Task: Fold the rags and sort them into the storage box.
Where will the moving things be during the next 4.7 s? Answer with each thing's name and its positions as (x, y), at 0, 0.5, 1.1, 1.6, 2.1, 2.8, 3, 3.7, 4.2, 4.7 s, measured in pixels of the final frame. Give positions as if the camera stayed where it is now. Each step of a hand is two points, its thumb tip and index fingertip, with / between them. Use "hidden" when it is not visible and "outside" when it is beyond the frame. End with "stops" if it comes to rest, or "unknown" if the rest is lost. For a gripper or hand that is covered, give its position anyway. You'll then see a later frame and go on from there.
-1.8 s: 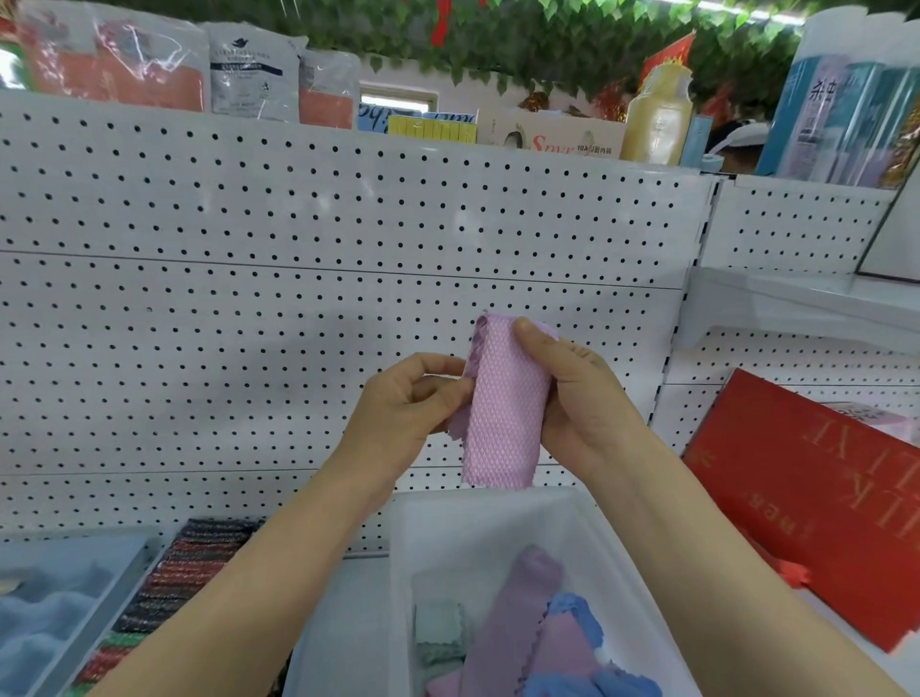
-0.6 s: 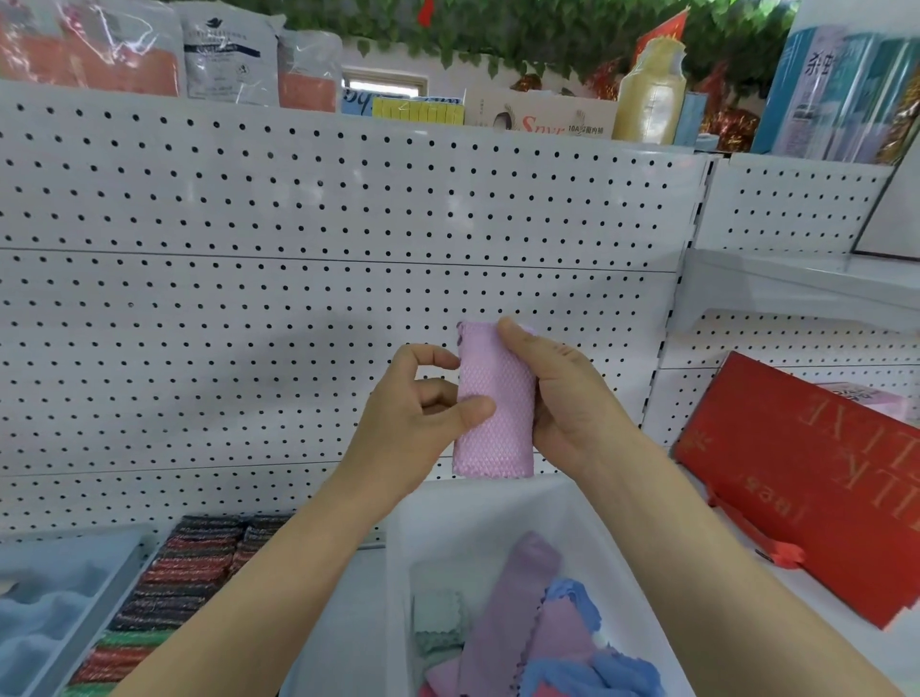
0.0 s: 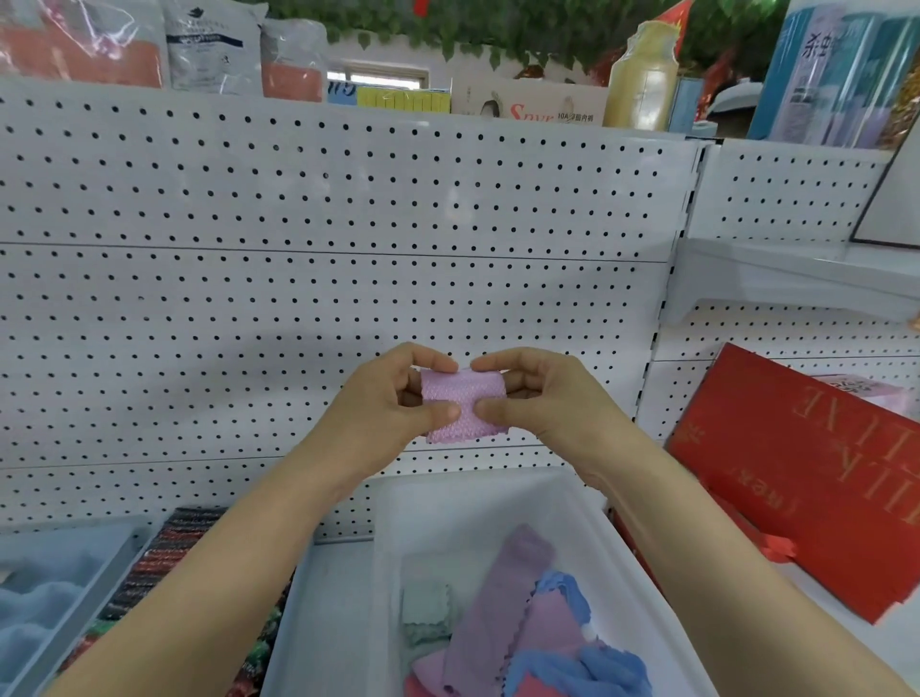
pink textured rag: (463, 404) (464, 399) (197, 383) (17, 522) (42, 568) (33, 565) stops
mauve purple rag: (499, 611) (499, 611) (499, 611) (499, 611) (499, 611) (499, 611) (499, 611) (493, 628) (482, 563) (468, 464)
left hand: (454, 410)/(456, 372) (458, 387)/(455, 378) (166, 360)/(178, 361) outside outside outside (97, 508)/(72, 492) (403, 573)/(415, 544) (482, 501)/(453, 443) (456, 390)/(453, 383)
right hand: (482, 414)/(474, 374) (471, 368)/(466, 371) (210, 360)/(201, 364) (16, 531)/(23, 526) (58, 560)/(58, 549) (51, 519)/(67, 495) (195, 462)/(199, 449) (539, 558)/(537, 545) (487, 484)/(481, 447) (465, 487)/(456, 480)

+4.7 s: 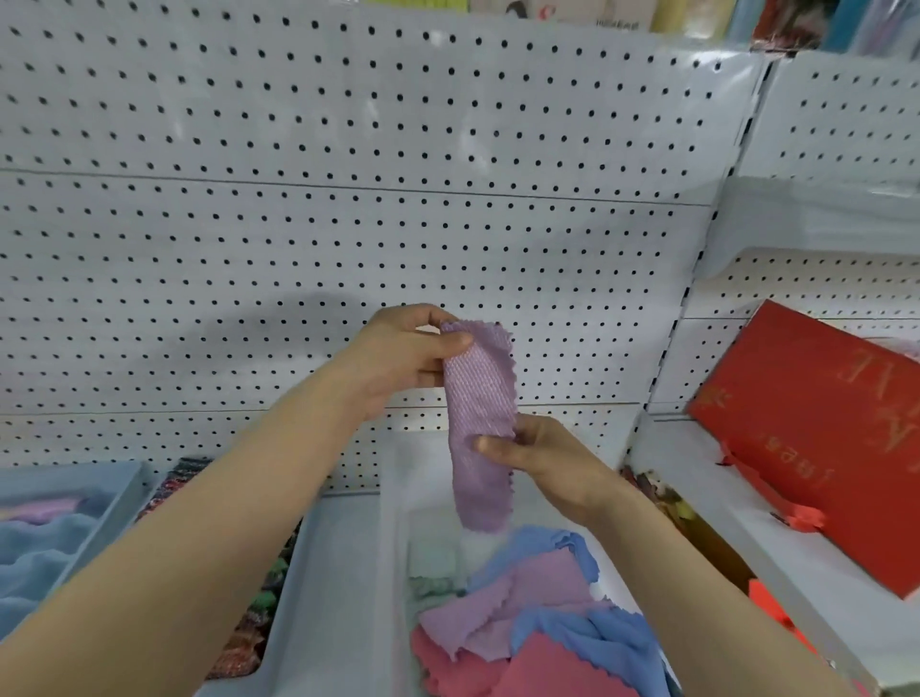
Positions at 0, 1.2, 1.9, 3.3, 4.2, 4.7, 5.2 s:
mauve purple rag: (482, 424) (475, 373) (479, 367) (377, 405) (355, 411) (177, 405) (47, 468)
left hand: (469, 345)/(467, 337) (417, 367)/(432, 365) (448, 404)/(458, 424) (371, 416)/(374, 364) (328, 402)/(335, 383) (164, 403)/(171, 381) outside
right hand: (477, 447)/(467, 440) (482, 315)/(458, 315) (486, 296)/(474, 305) (394, 416)/(388, 376) (356, 412)/(343, 390) (205, 388)/(209, 372) (39, 487)/(54, 476)

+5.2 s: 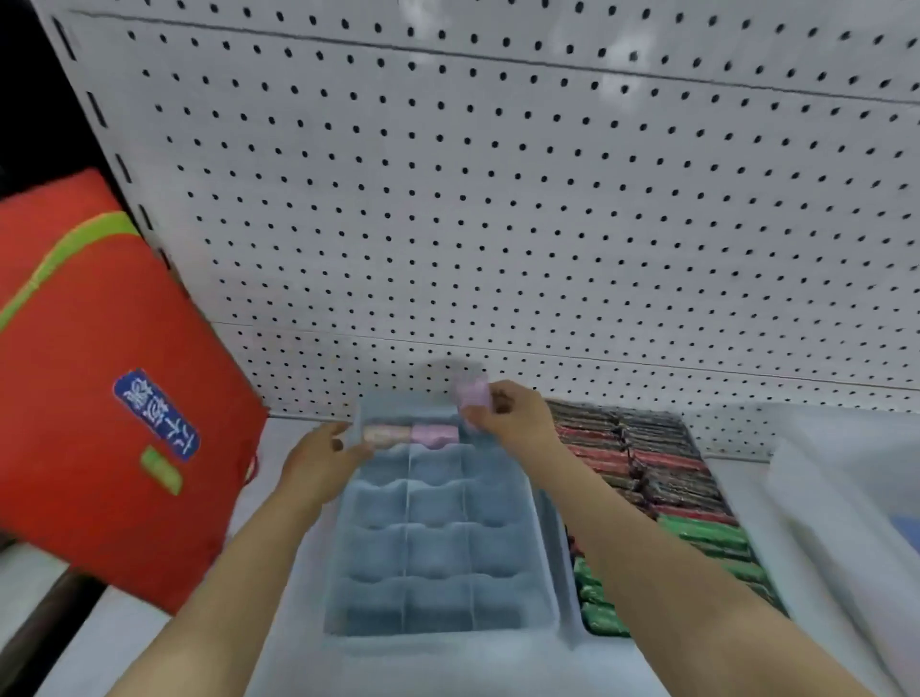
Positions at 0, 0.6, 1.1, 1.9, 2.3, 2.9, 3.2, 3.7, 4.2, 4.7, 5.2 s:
mauve purple rag: (473, 395) (487, 434) (480, 429) (516, 433) stops
light pink rag: (918, 592) (918, 592) (918, 592) (918, 592) (910, 594) outside outside outside outside outside outside
left hand: (379, 445)/(354, 426) (378, 449)/(383, 426) (375, 444)/(374, 420) outside outside/(915, 512) outside outside outside outside outside outside
right hand: (468, 413)/(475, 404) (504, 434)/(497, 427) (484, 429)/(486, 430) outside outside outside outside outside outside outside outside

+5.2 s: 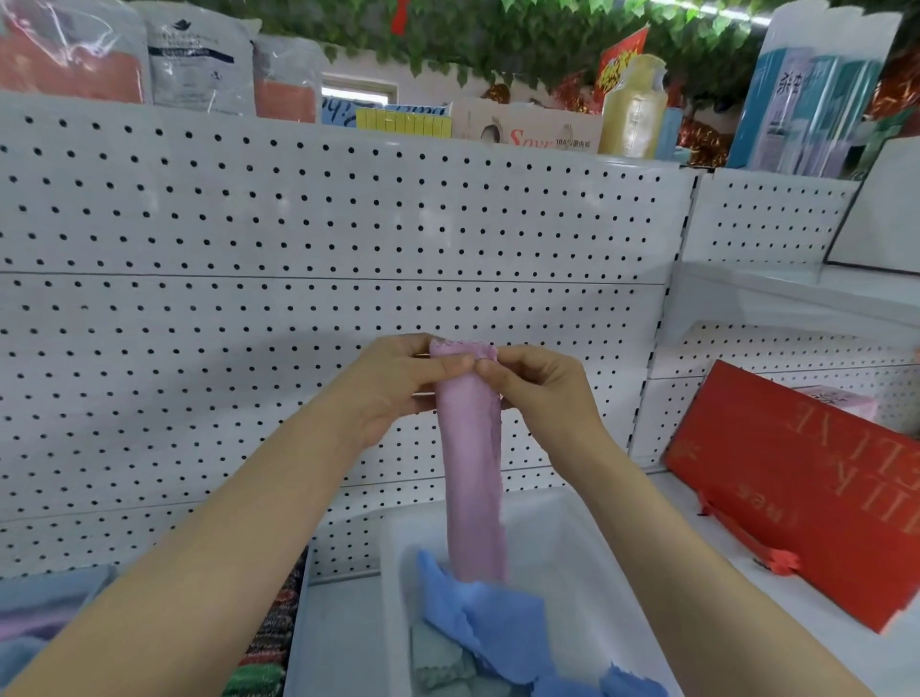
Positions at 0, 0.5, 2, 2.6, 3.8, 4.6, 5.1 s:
light pink rag: (471, 457) (453, 448) (485, 426) (491, 423) (512, 462) (161, 468) outside
left hand: (472, 361)/(471, 360) (451, 338)/(454, 337) (476, 398)/(468, 393) (464, 416)/(459, 417) (503, 452)/(502, 434) (169, 447)/(163, 447) outside
right hand: (483, 367)/(477, 359) (441, 566)/(450, 565) (490, 359)/(477, 374) (496, 377)/(488, 375) (509, 438)/(501, 438) (170, 453)/(202, 433) outside/(17, 461)

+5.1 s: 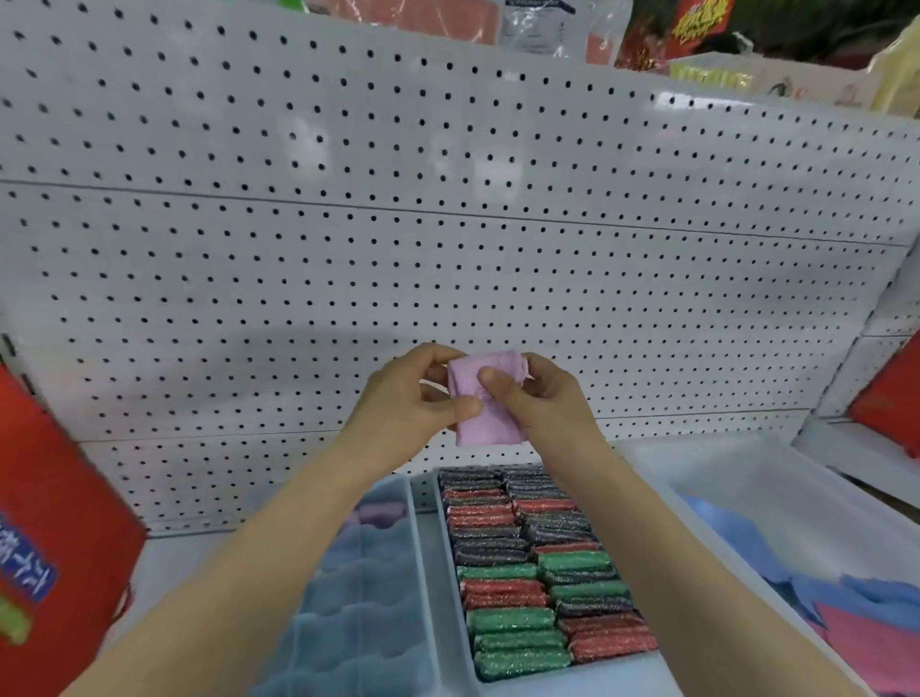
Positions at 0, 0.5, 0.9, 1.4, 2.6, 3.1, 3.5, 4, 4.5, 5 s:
light pink rag: (487, 398) (435, 403) (412, 398) (339, 428) (265, 555) (264, 557) (258, 563) hidden hidden hidden
light blue rag: (740, 537) (740, 537) (740, 537) (740, 537) hidden hidden hidden hidden (709, 531) (888, 452)
left hand: (478, 403)/(469, 368) (411, 397)/(414, 378) (375, 378)/(395, 384) (328, 433)/(321, 394) (240, 569)/(237, 547) (242, 566)/(238, 546) (239, 576)/(243, 554) (610, 475)/(581, 442) (705, 538)/(692, 517) (850, 415)/(803, 356)
right hand: (486, 374)/(487, 371) (434, 388)/(435, 384) (427, 396)/(409, 380) (356, 413)/(350, 413) (265, 562)/(274, 553) (265, 557)/(268, 564) (270, 549)/(271, 547) (618, 417)/(608, 408) (750, 528)/(744, 525) (832, 405)/(822, 390)

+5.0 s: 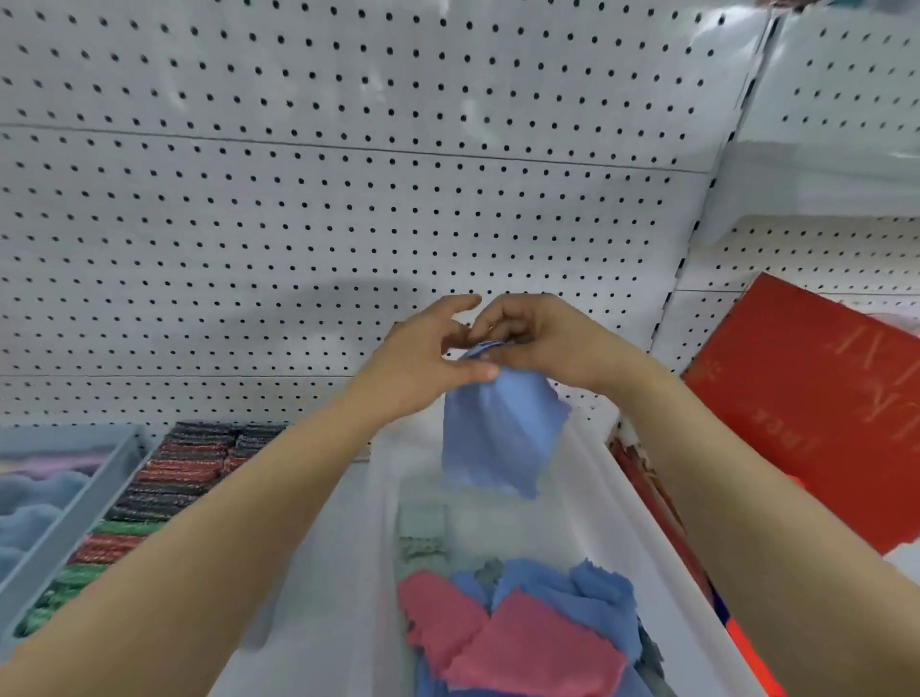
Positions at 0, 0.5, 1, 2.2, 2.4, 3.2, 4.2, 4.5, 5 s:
light blue rag: (499, 421) (509, 315) (534, 242) (525, 314) (502, 316) (600, 155) (565, 219) (562, 206) (547, 207)
left hand: (497, 376)/(481, 304) (439, 247)/(443, 254) (441, 191)/(442, 194) (473, 235)/(473, 230) (459, 238)/(456, 233) (465, 257)/(490, 291) (478, 279)/(492, 291) (488, 285)/(491, 307) (473, 298)/(491, 314)
right hand: (487, 363)/(478, 344) (530, 274)/(522, 267) (505, 203)/(514, 203) (467, 319)/(459, 306) (460, 363)/(451, 352) (516, 214)/(501, 228) (513, 232)/(501, 231) (510, 231)/(503, 228) (518, 221)/(505, 222)

